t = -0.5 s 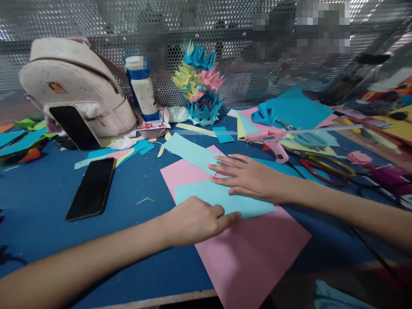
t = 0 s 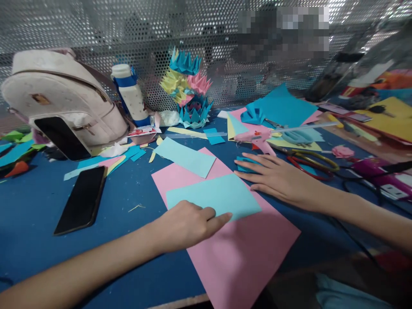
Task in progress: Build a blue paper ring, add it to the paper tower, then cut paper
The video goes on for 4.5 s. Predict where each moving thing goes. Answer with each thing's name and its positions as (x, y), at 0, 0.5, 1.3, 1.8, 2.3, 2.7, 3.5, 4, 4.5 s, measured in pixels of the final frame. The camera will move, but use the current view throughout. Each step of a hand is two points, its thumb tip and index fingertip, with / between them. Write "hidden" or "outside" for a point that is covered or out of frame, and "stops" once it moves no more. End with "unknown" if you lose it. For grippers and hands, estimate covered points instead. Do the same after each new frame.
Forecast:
large folded light blue paper sheet: (213, 200) (221, 207) (216, 207) (218, 208) (213, 178) (234, 242) (220, 203) (220, 200) (211, 197)
left hand: (207, 221)/(228, 213) (215, 250)/(217, 201) (198, 226)/(203, 198) (174, 193)/(184, 188) (177, 168)/(175, 164) (172, 232)/(190, 222) (202, 244)/(228, 225) (229, 295)/(235, 224) (217, 244)/(228, 220)
right hand: (251, 186)/(233, 173) (250, 224)/(224, 186) (241, 211)/(220, 189) (247, 173)/(230, 174) (243, 166)/(235, 159) (277, 213)/(252, 213) (252, 205)/(272, 211) (241, 181)/(255, 182) (226, 202)/(236, 208)

